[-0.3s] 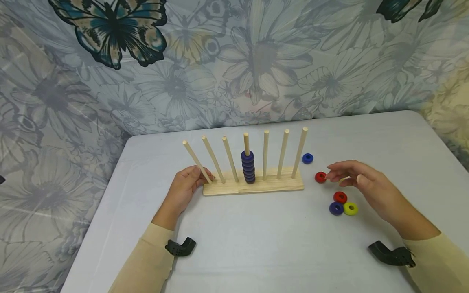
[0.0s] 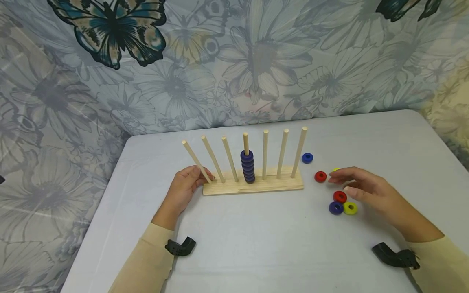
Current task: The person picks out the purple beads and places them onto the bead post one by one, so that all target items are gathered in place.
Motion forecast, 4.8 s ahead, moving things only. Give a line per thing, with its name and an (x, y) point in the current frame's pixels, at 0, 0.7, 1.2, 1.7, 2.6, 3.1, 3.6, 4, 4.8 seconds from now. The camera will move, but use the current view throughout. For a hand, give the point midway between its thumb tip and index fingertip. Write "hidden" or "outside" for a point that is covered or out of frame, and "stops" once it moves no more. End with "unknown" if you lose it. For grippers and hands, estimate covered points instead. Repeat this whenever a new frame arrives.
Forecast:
purple bead: (336, 208) (335, 206) (331, 198) (330, 196) (328, 187) (322, 178) (309, 171) (299, 166) (273, 152)
right hand: (345, 182) (340, 204) (336, 201) (335, 200) (333, 191) (325, 182) (313, 175) (305, 168) (278, 153)

